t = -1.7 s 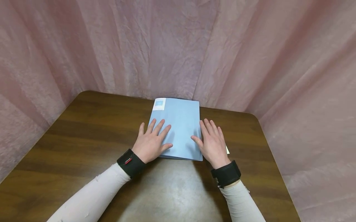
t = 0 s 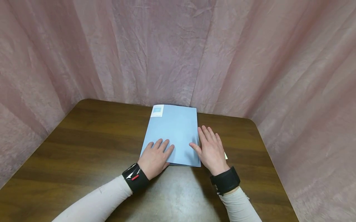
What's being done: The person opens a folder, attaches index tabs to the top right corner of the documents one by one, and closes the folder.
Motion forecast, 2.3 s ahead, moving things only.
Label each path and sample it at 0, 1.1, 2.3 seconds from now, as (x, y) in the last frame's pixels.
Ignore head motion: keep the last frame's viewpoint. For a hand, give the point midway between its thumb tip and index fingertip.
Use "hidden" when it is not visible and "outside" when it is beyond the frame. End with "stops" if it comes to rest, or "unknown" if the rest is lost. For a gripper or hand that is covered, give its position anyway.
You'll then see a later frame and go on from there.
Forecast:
left hand: (170, 155) (167, 150) (154, 143)
right hand: (193, 136) (197, 134) (184, 148)

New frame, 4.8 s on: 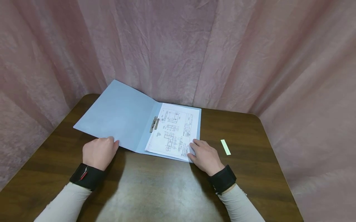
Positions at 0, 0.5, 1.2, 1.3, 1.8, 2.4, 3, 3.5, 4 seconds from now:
left hand: (112, 146) (129, 139) (149, 140) (149, 141) (149, 143) stops
right hand: (188, 150) (188, 150) (188, 149) (188, 149) (187, 149) (187, 150) (199, 145) (214, 142) (219, 144)

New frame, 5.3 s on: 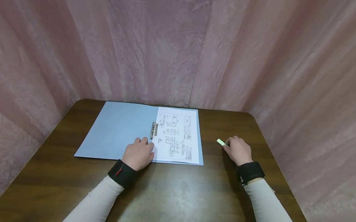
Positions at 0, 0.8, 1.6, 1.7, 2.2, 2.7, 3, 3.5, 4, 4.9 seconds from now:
pad of green index tabs: (223, 144) (222, 142) (215, 140) (213, 140) (202, 139) (189, 142) (185, 144) (181, 147) stops
left hand: (152, 150) (152, 150) (154, 145) (156, 143) (169, 140) (174, 142) (176, 145) (176, 148) stops
right hand: (223, 146) (223, 143) (215, 141) (213, 141) (202, 140) (189, 143) (185, 146) (181, 148) stops

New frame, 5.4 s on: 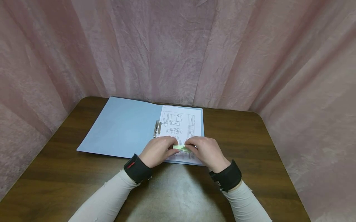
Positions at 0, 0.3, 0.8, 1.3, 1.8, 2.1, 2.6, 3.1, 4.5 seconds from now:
pad of green index tabs: (181, 148) (181, 148) (182, 149) (183, 150) (184, 152) (183, 153) (180, 153) (179, 162) (178, 171)
single green index tab: hidden hidden hidden (183, 147) (183, 147) (183, 147) (186, 141) (188, 139) (189, 138)
left hand: (177, 150) (176, 150) (177, 150) (177, 151) (177, 153) (177, 154) (175, 155) (173, 163) (170, 170)
right hand: (184, 147) (184, 146) (184, 148) (184, 147) (185, 146) (186, 146) (188, 142) (191, 140) (192, 140)

